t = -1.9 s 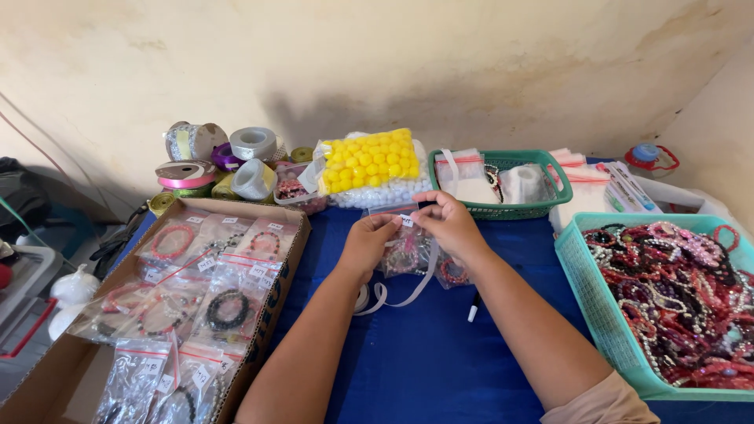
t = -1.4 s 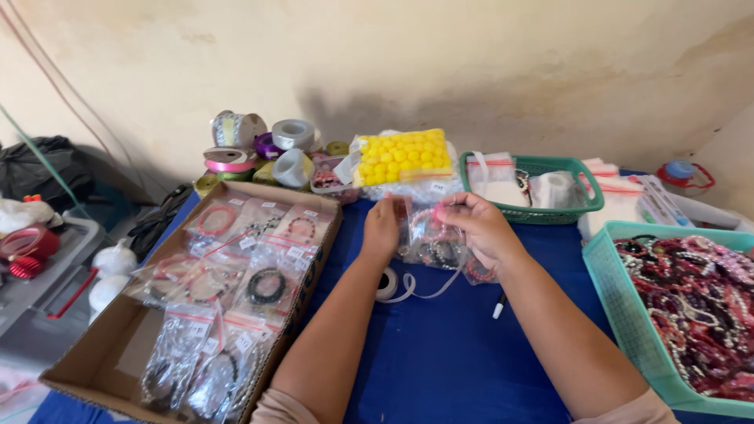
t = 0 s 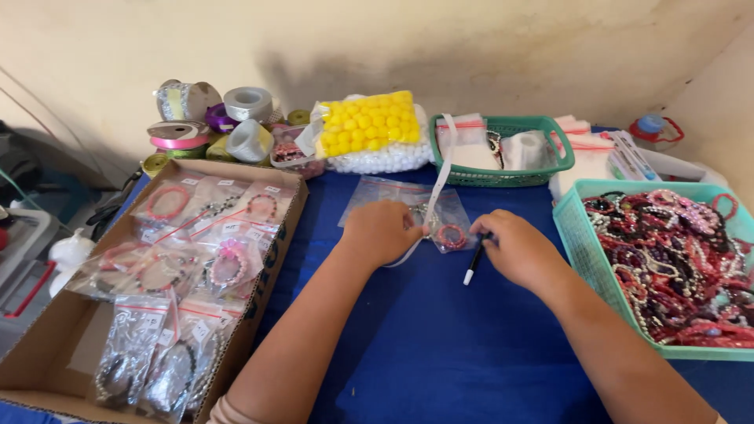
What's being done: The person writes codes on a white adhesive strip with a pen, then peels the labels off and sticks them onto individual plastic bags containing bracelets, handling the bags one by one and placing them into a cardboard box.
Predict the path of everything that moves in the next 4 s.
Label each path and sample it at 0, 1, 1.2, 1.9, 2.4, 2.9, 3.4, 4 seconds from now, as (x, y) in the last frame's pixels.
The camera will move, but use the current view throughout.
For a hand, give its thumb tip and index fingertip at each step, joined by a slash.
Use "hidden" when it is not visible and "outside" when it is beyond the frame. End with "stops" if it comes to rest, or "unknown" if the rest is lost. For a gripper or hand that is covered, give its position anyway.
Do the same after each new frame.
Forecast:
black pen with white end: (475, 259) (486, 276) (491, 270) (496, 249) (483, 247) stops
left hand: (425, 231)/(407, 228) (437, 265)/(439, 263) (432, 263)/(432, 260) (429, 262)/(429, 263) stops
right hand: (486, 244)/(477, 233) (453, 265)/(458, 258) (459, 258)/(462, 254) (470, 242)/(458, 228) (450, 260)/(446, 254) stops

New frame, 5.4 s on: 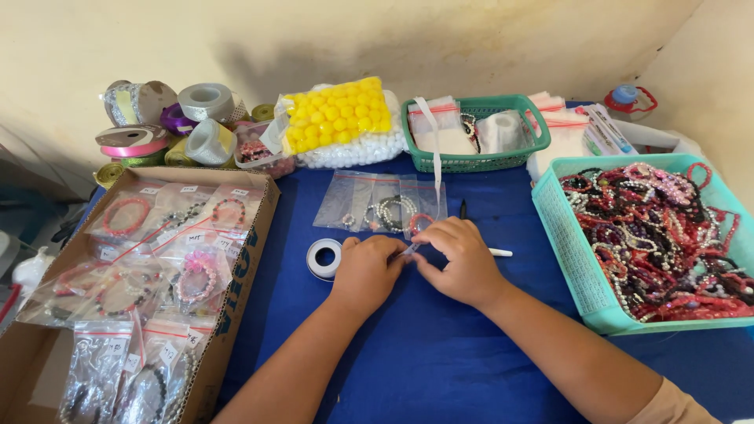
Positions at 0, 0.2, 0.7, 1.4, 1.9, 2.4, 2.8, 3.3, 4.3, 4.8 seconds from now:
zip bag with small bead ring: (342, 203) (342, 203) (342, 203) (342, 203) (351, 212) (382, 198) (413, 262) (413, 262) (412, 262) (410, 230)
small white label: (411, 249) (411, 246) (417, 242) (424, 244) (424, 246) (421, 232) (446, 215) (422, 233) (419, 235) (414, 201)
left hand: (409, 258)/(403, 254) (403, 255)/(410, 250) (397, 257)/(408, 243) (362, 199)/(325, 183) (359, 199)/(334, 188) (385, 181)/(393, 181) (408, 227)/(425, 225) (410, 231)/(423, 230) (413, 236)/(421, 234) (381, 220)/(392, 205)
right hand: (416, 260)/(418, 243) (414, 261)/(415, 239) (420, 250)/(430, 245) (428, 251)/(428, 239) (427, 252)/(426, 241) (434, 236)/(434, 228) (454, 221)/(455, 215) (430, 234)/(427, 229) (433, 230)/(438, 200) (432, 231)/(437, 206)

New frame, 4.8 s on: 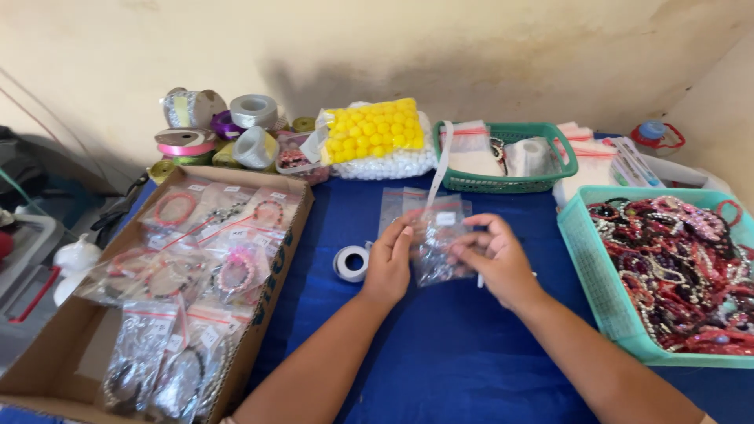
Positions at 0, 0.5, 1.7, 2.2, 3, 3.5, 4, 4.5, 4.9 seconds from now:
black pen with white end: (481, 279) (481, 279) (481, 279) (470, 257) (500, 259) (506, 238) (498, 240) stops
zip bag with small bead ring: (441, 245) (320, 231) (227, 260) stops
small white label: (445, 218) hidden (225, 230) stops
left hand: (411, 234)/(423, 220) (449, 264)/(456, 246) (420, 253)/(408, 218) (411, 243)/(407, 244) (444, 264)/(445, 264) stops
right hand: (461, 248)/(466, 224) (335, 226)/(332, 218) (502, 247)/(483, 238) (493, 257)/(480, 251) (464, 261)/(470, 259) (465, 255)/(462, 251) (458, 262)/(457, 258) stops

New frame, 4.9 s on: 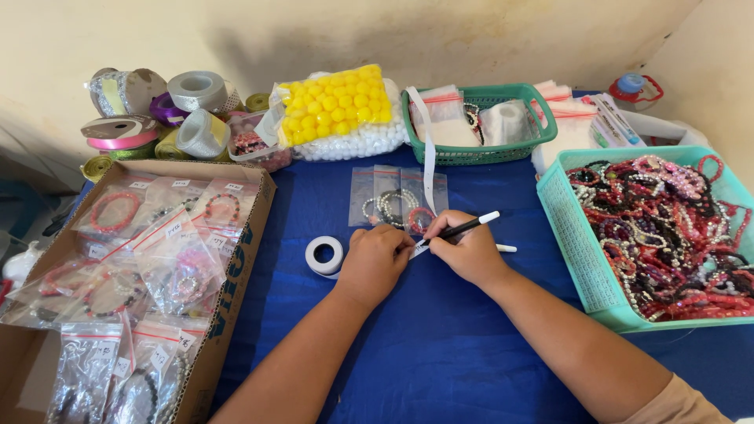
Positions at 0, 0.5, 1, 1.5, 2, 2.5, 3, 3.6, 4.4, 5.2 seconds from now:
black pen with white end: (461, 227) (469, 224) (458, 249) (463, 243) stops
zip bag with silver and orange bead bracelet: (366, 199) (366, 199) (366, 199) (366, 199) (366, 199) (366, 199) (366, 199) (372, 201) (414, 261) (420, 254)
small white label: (421, 247) (423, 245) (419, 240) (419, 239) (418, 236) (443, 225) (436, 224) (442, 217) (455, 201) (422, 227)
left hand: (411, 250)/(410, 250) (410, 250)/(408, 248) (410, 251)/(407, 248) (407, 246)/(415, 240) (406, 244)/(416, 243) (403, 244)/(414, 233) (364, 188)/(348, 176) (368, 183)/(355, 180) (406, 225)/(418, 227) (409, 224)/(422, 213)
right hand: (432, 242)/(431, 238) (435, 236)/(437, 235) (464, 220)/(449, 210) (420, 253)/(424, 234) (421, 251)/(422, 237) (441, 227)/(451, 229) (439, 228)/(450, 226) (446, 223)/(448, 215) (460, 205)/(461, 199) (429, 227)/(434, 214)

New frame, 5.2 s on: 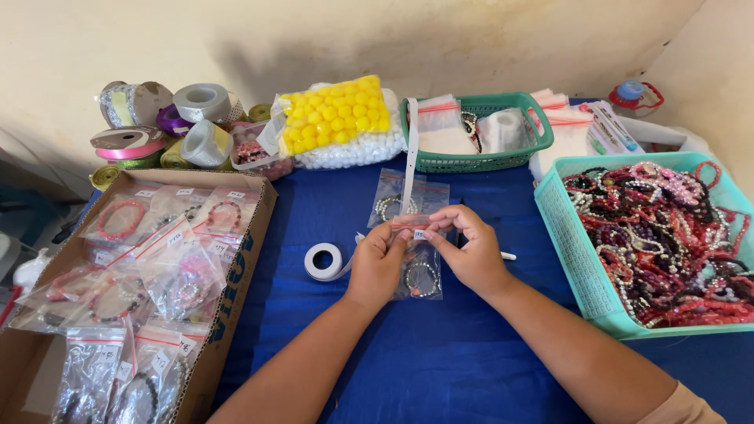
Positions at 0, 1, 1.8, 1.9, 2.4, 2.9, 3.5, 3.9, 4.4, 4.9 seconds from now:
zip bag with silver and orange bead bracelet: (418, 261) (416, 262) (352, 211) (298, 223) (187, 286) stops
small clear zip bag: hidden hidden hidden hidden hidden hidden hidden (462, 136) (441, 129) (403, 233)
small white label: (421, 234) (419, 235) (366, 171) (308, 186) hidden hidden hidden hidden hidden hidden
left hand: (408, 231)/(420, 221) (413, 240)/(407, 217) (411, 245)/(407, 213) (414, 246)/(409, 214) (410, 254)/(409, 215) (414, 257)/(414, 223) (416, 260)/(424, 236) (416, 260)/(425, 236) (410, 238)/(414, 225) (376, 218)/(389, 219)
right hand: (427, 234)/(433, 221) (435, 231)/(441, 201) (382, 206)/(394, 169) (326, 223)/(331, 184) (237, 259)/(233, 215) (428, 168)/(431, 166) (446, 148)/(472, 147) (463, 146)/(466, 144) (443, 137)/(451, 130) (430, 240)/(437, 237)

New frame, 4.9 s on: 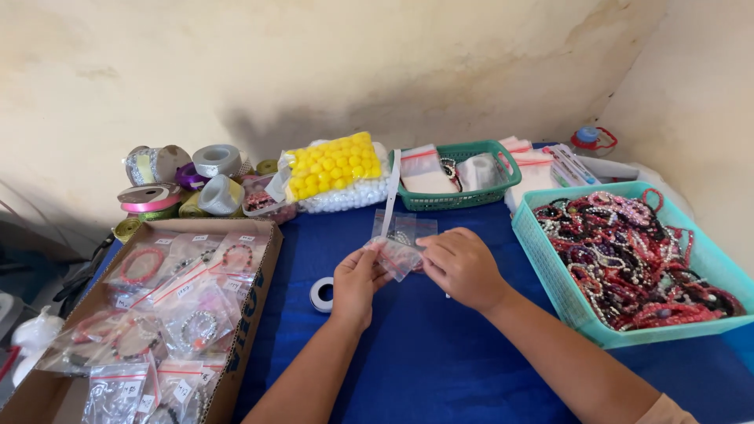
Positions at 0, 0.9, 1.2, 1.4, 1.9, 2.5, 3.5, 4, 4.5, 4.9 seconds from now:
small clear zip bag: (398, 258) (412, 253) (410, 254) (411, 256) (416, 258) (421, 248) (409, 251) (416, 258) (418, 268) (421, 259)
left hand: (374, 248)/(385, 248) (412, 265)/(412, 265) (415, 269)/(412, 269) (417, 270)/(415, 273) (420, 274)/(416, 278) (414, 268)/(409, 257) (386, 248)/(381, 242) (401, 255)/(391, 238) (434, 286)/(409, 240) (424, 275)/(409, 244)
right hand: (423, 262)/(428, 258) (415, 279)/(424, 264) (423, 270)/(422, 259) (424, 269)/(421, 260) (430, 257)/(431, 252) (435, 256)/(431, 248) (436, 255)/(434, 251) (441, 247)/(436, 241) (430, 260)/(425, 254) (425, 271)/(422, 243)

